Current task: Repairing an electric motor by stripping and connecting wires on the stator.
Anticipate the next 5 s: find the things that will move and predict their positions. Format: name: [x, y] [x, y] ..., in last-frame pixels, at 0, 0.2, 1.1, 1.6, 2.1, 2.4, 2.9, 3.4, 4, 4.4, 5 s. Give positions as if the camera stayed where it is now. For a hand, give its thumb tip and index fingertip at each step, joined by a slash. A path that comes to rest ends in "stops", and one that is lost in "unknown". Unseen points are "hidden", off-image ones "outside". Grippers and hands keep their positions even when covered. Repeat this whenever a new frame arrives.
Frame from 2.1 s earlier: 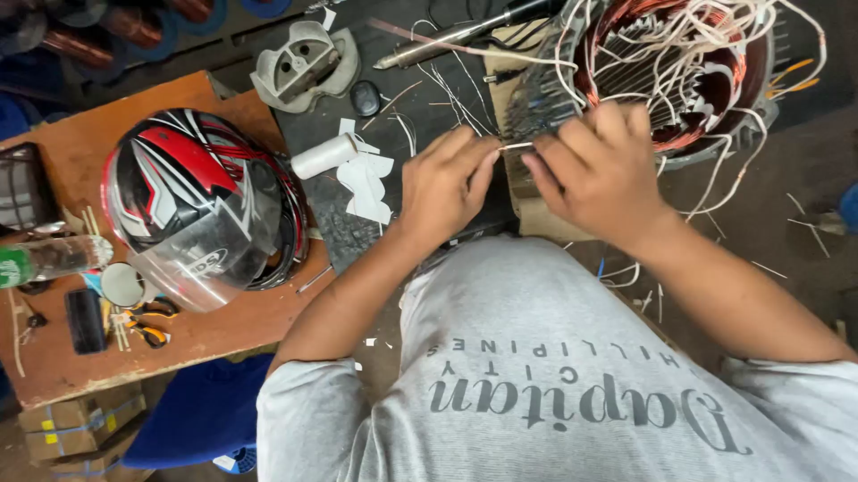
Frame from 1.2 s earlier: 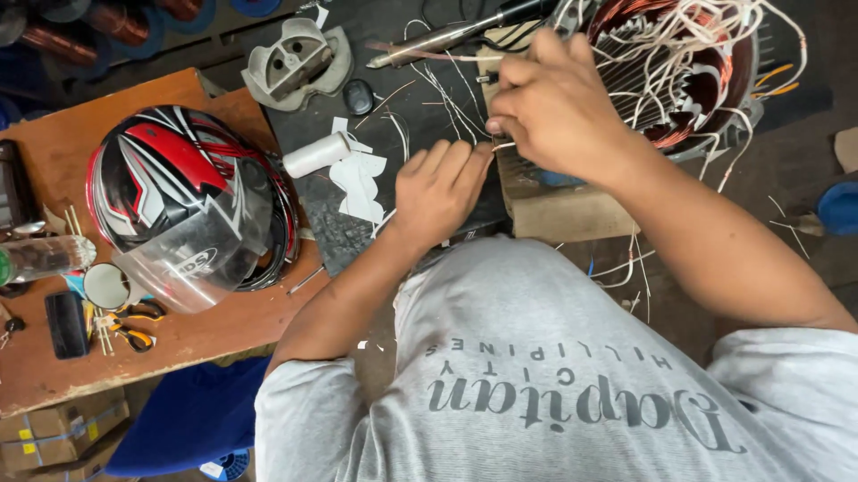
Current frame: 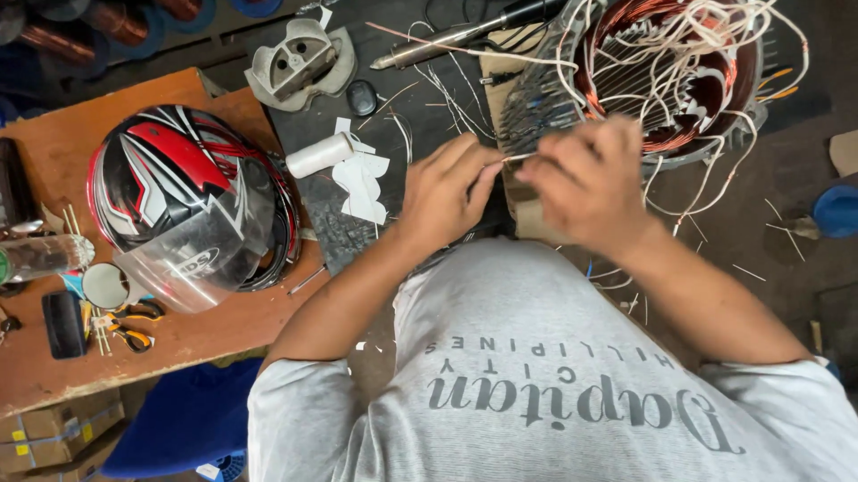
white-sleeved copper stator lead: [523, 157] [517, 159] [545, 152] [520, 151] [520, 147] [525, 154] [529, 151] [556, 149] [553, 152] [558, 154] [521, 168]
white insulated lead wire: [491, 162] [490, 162] [487, 160] [381, 231] [381, 215] [382, 206] [378, 208] [386, 220] [398, 225] [396, 238] [381, 219]
left hand: [499, 161]/[504, 164] [499, 166]/[494, 168] [500, 160]/[509, 157] [499, 160]/[497, 156] [494, 155]/[501, 147] [482, 161]/[494, 158] [505, 152]/[505, 137] [502, 161]/[508, 157] [507, 168]/[509, 166] [507, 172]/[507, 175] [501, 175]/[498, 172]
right hand: [538, 177]/[537, 169] [498, 131]/[522, 125] [522, 176]/[531, 178] [503, 137]/[521, 128] [506, 124]/[525, 122] [511, 136]/[531, 140] [542, 131]/[549, 126] [533, 185]/[526, 180] [529, 187]/[530, 172] [532, 194]/[530, 194] [508, 141]/[520, 150]

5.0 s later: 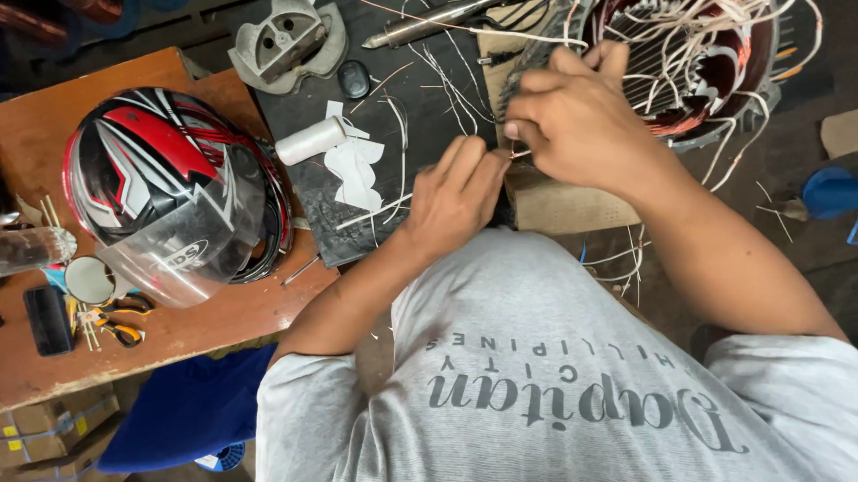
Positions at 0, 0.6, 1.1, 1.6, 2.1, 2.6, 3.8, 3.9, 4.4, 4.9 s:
white-sleeved copper stator lead: [523, 154] [562, 140] [553, 145] [519, 151] [559, 137] [514, 156] [513, 158] [515, 158] [513, 153] [512, 149]
right hand: [509, 126]/[521, 135] [532, 179]/[537, 154] [530, 178]/[537, 176] [507, 130]/[524, 138] [515, 171]/[515, 175] [522, 147]/[526, 152] [524, 146]/[520, 152] [513, 166]/[535, 169] [522, 138]/[523, 136] [524, 128]/[530, 140]

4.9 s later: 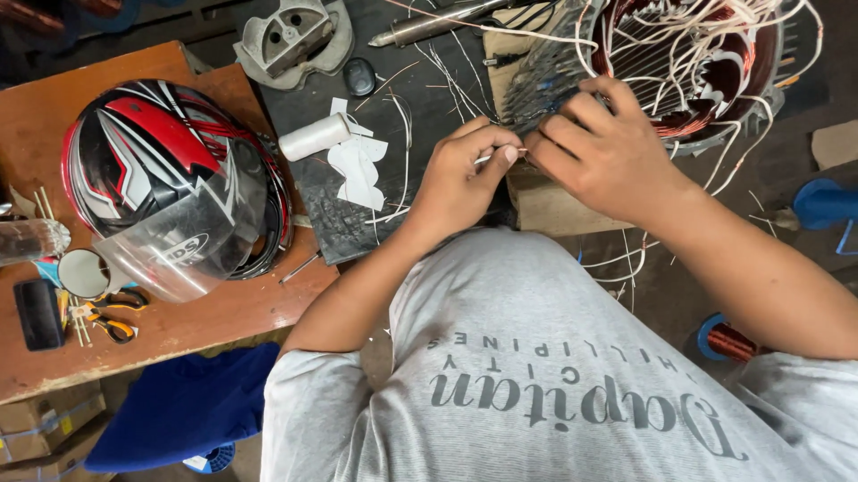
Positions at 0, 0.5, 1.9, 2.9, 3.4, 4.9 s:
yellow-handled wire cutters: hidden hidden hidden hidden [774, 290] [576, 205]
white-sleeved copper stator lead: [521, 150] [524, 154] [578, 146] [584, 167] [580, 169] [587, 166]
white insulated lead wire: [391, 216] [402, 195] [418, 231] hidden hidden [497, 210]
left hand: [512, 148]/[520, 154] [512, 149]/[518, 156] [528, 180]/[531, 188] [543, 217]/[550, 214] [534, 211]/[544, 208] [537, 204]/[551, 208]
right hand: [535, 129]/[540, 141] [517, 163]/[531, 151] [797, 141]/[775, 152] [658, 149]/[671, 118] [772, 323]/[765, 317] [595, 217]/[570, 186]

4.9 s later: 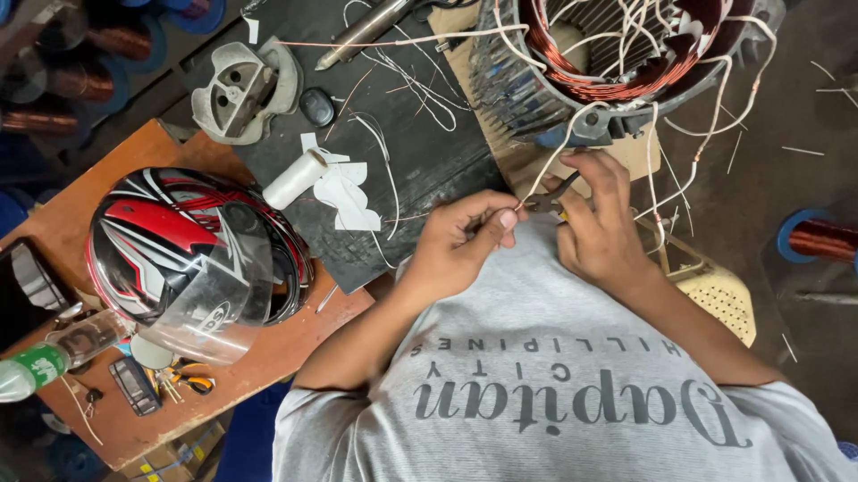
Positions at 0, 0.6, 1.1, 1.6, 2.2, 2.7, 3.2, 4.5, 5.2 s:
yellow-handled wire cutters: [554, 201] [559, 213] [555, 218] [514, 172] stops
orange and black long-nose pliers: outside outside outside outside outside outside [770, 172] [582, 257] [572, 258]
white-sleeved copper stator lead: [552, 159] [556, 158] [554, 155] [536, 134] [542, 140] [535, 140] [519, 146] stops
white insulated lead wire: [469, 230] hidden hidden [392, 215] [398, 232] [442, 187] [439, 197] [366, 229] [369, 229]
left hand: [510, 213]/[525, 214] [521, 228]/[532, 223] [517, 220]/[526, 218] [491, 176]/[500, 168] [492, 186]/[502, 175] [477, 173]/[482, 169] [465, 194]/[468, 164] [472, 182]/[474, 173] [474, 185]/[471, 180]
right hand: [581, 203]/[544, 179] [570, 207]/[578, 218] [557, 194]/[560, 195] [515, 190]/[526, 169] outside [802, 7]/outside [755, 210]/[826, 132] [615, 302]/[672, 294] [602, 294]/[668, 287]

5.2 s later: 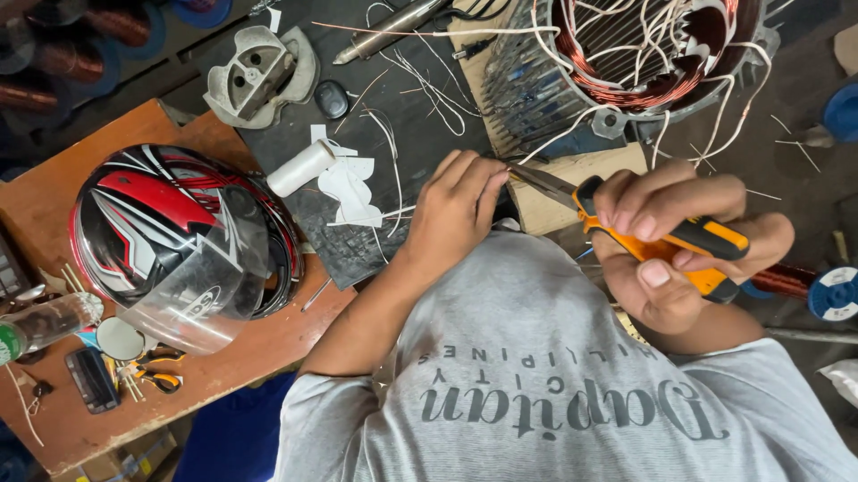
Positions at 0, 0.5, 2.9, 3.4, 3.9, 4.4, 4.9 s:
orange and black long-nose pliers: [630, 225] [542, 107] [788, 107] [760, 22] [772, 12] stops
white-sleeved copper stator lead: [554, 138] hidden [543, 139] [523, 134] [520, 137] [520, 142] [507, 148]
white insulated lead wire: [397, 212] [392, 204] [503, 179] [482, 175] [436, 190] [422, 188] [422, 188]
white-sleeved copper stator lead: [436, 33] [436, 33] [436, 33] [436, 33] [436, 33] [436, 33] [424, 56]
white insulated lead wire: [394, 153] [394, 153] [394, 153] [394, 153] [394, 153] [383, 149] [367, 80]
left hand: [505, 175]/[501, 171] [493, 186]/[502, 178] [477, 175]/[482, 188] [449, 184]/[452, 200] [371, 214]/[388, 219] [388, 121]/[361, 127] [369, 104]/[365, 106]
right hand: [652, 264]/[717, 256] [520, 42]/[593, 63] [844, 53]/[814, 76] [742, 32]/outside [840, 8]/[826, 1] [537, 142]/[543, 132] [458, 56]/[457, 43]

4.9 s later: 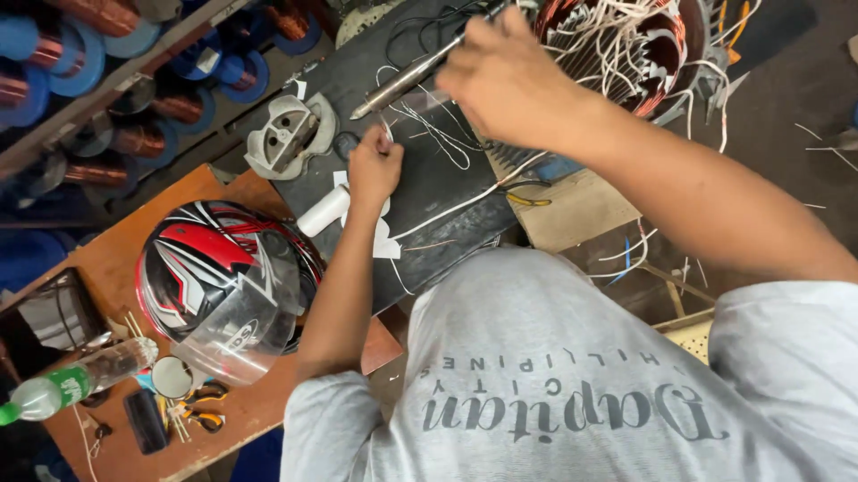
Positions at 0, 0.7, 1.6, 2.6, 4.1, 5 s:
white-sleeved copper stator lead: [432, 104] [445, 156] [442, 151] [441, 142] [439, 149] [439, 152]
white insulated lead wire: [386, 130] [400, 129] [394, 132] [410, 141] stops
left hand: [390, 151]/[386, 152] [385, 131]/[403, 101] [394, 128]/[390, 127] [404, 159]/[416, 146] [418, 157]/[422, 156] [421, 158]/[423, 159]
right hand: [459, 101]/[457, 91] [460, 139]/[454, 131] [459, 130]/[468, 128] [459, 128]/[451, 129] [440, 137]/[445, 140] [440, 144]/[440, 141]

